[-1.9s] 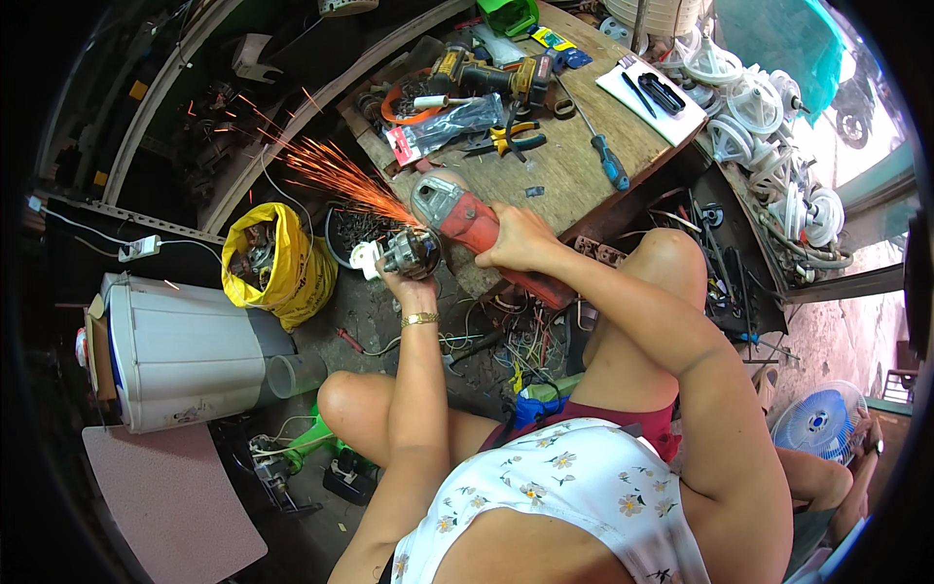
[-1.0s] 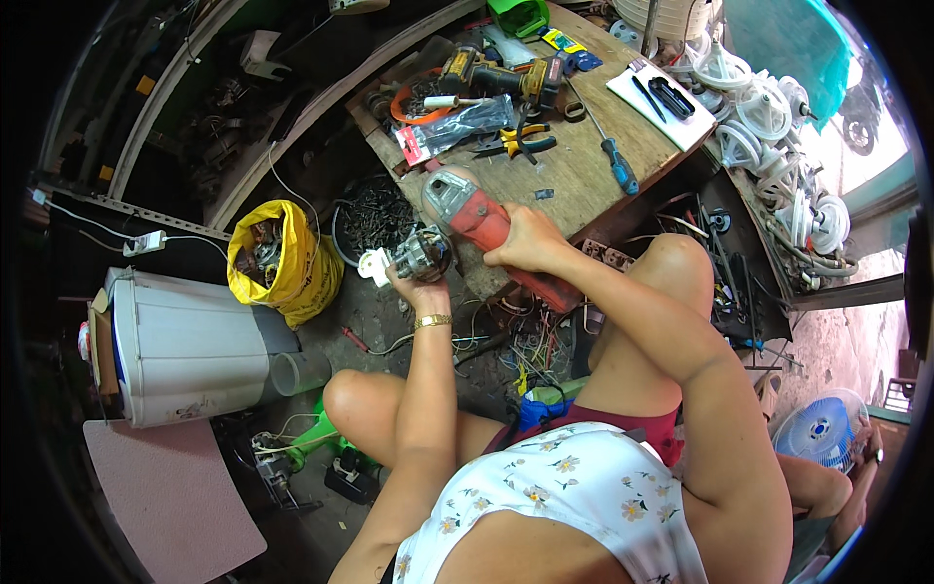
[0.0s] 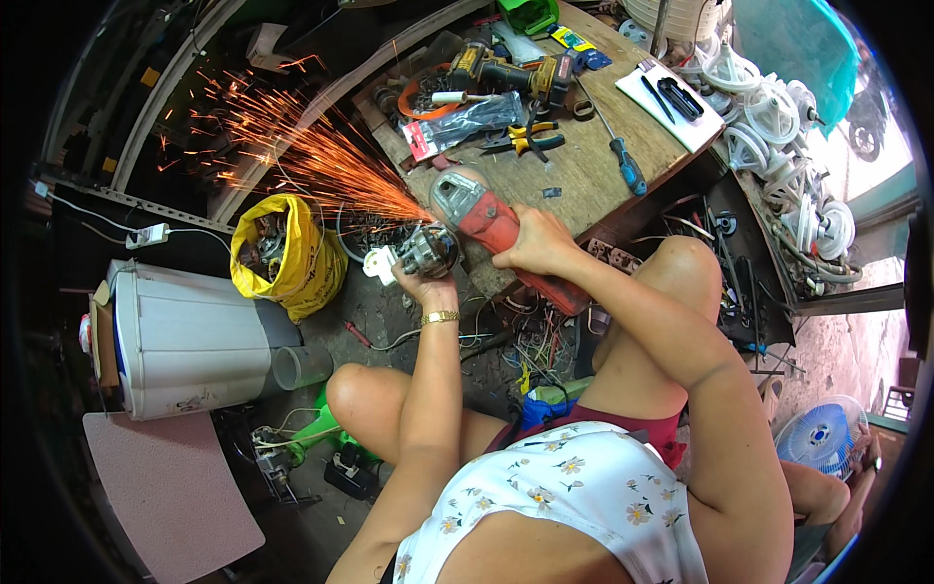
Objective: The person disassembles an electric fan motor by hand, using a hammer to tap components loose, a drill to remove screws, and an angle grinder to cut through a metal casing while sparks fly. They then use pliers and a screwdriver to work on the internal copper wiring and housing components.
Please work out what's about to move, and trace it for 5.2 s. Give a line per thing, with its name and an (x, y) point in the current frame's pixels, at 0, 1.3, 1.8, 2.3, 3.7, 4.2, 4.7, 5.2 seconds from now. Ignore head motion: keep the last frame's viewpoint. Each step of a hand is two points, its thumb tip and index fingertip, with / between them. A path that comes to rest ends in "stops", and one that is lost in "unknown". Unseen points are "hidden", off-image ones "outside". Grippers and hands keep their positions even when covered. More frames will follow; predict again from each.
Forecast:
red angle grinder: (493, 226) (525, 166) (524, 164) (528, 167) (500, 188) (507, 192) stops
metal fan motor with white gearbox: (425, 253) (459, 316) (445, 310) (445, 310) (448, 301) (407, 319) (380, 357) (379, 351)
left hand: (397, 256)/(410, 234) (442, 308)/(437, 311) (562, 301)/(504, 255) (571, 295)/(540, 249) (473, 315)/(441, 308) (426, 325)/(401, 322) (376, 367)/(388, 340) (399, 363)/(383, 343)
right hand: (501, 260)/(517, 223) (508, 189)/(518, 160) (508, 187)/(518, 162) (511, 194)/(522, 164) (528, 208)/(514, 162) (537, 204)/(522, 151) (441, 330)/(432, 301) (420, 361)/(421, 332)

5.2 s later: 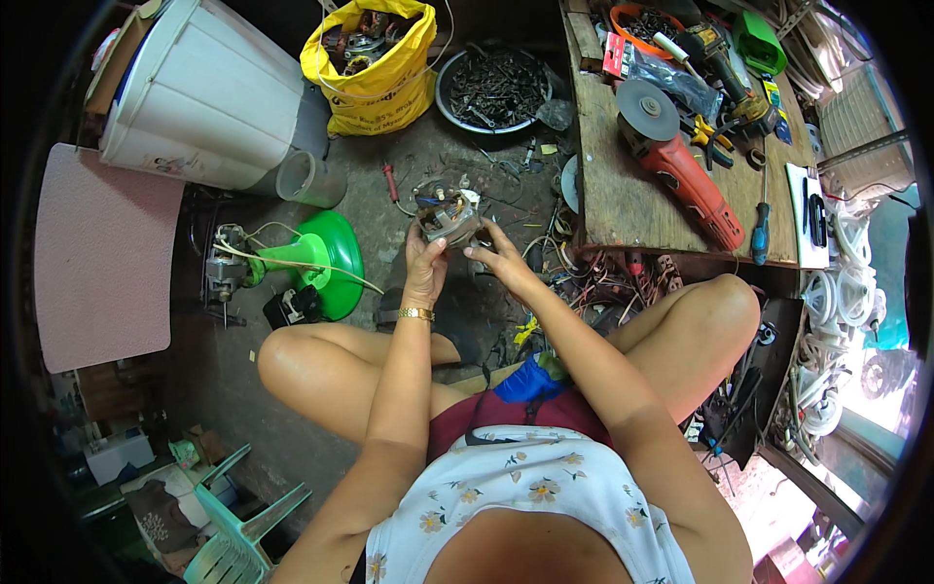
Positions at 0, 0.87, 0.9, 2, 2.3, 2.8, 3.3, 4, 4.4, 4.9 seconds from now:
metal fan motor with white gearbox: (450, 216) (441, 254) (444, 254) (454, 265) stops
claw hammer with dark handle: (511, 274) (511, 274) (511, 274) (511, 274) (511, 274) (505, 270) (520, 275) (507, 241) (515, 223) (518, 230)
thin metal punch rod: hidden hidden hidden hidden (422, 269) (409, 256) (452, 252) (441, 258) (449, 257) (455, 256)
left hand: (445, 240)/(434, 207) (476, 266)/(464, 262) (477, 266)/(465, 261) (492, 298)/(488, 296) (424, 263)/(423, 262) (417, 252)/(417, 250) (446, 257)/(447, 254) (453, 264)/(447, 262) (456, 263)/(451, 259) (457, 263)/(459, 253)
right hand: (464, 251)/(477, 221) (468, 248)/(442, 237) (470, 249)/(443, 238) (524, 270)/(526, 260) (519, 261)/(522, 254) (507, 249)/(509, 245) (473, 259)/(471, 252) (501, 242)/(507, 237) (506, 221)/(507, 216) (512, 235)/(511, 227)

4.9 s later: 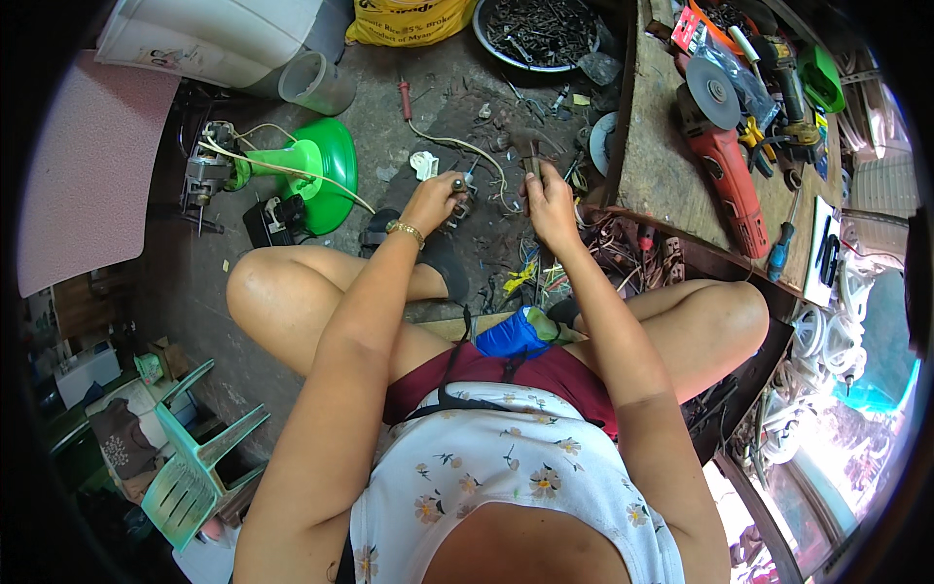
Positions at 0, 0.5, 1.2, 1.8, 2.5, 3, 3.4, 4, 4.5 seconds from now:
metal fan motor with white gearbox: (457, 200) (457, 200) (457, 200) (457, 200) (457, 200) (455, 191) (455, 194) (482, 184) (563, 221)
claw hammer with dark handle: (536, 172) (527, 182) (511, 204) (530, 221) (539, 220) (534, 234) (538, 224) hidden hidden
thin metal punch rod: (458, 187) (468, 191) (467, 196) (465, 201) (463, 191) (478, 245) stops
left hand: (459, 194)/(464, 184) (463, 200)/(471, 186) (454, 204)/(470, 194) (458, 202)/(473, 190) (467, 196)/(462, 190) (475, 204)/(446, 175) (472, 201)/(443, 176) (482, 133)/(477, 152) (536, 243)/(543, 153)
right hand: (529, 177)/(528, 168) (522, 188)/(525, 184) (508, 206)/(515, 204) (508, 213)/(512, 201) (535, 219)/(544, 217) (534, 269)/(535, 248) (519, 269)/(523, 246) (513, 171)/(503, 144) (623, 211)/(584, 172)

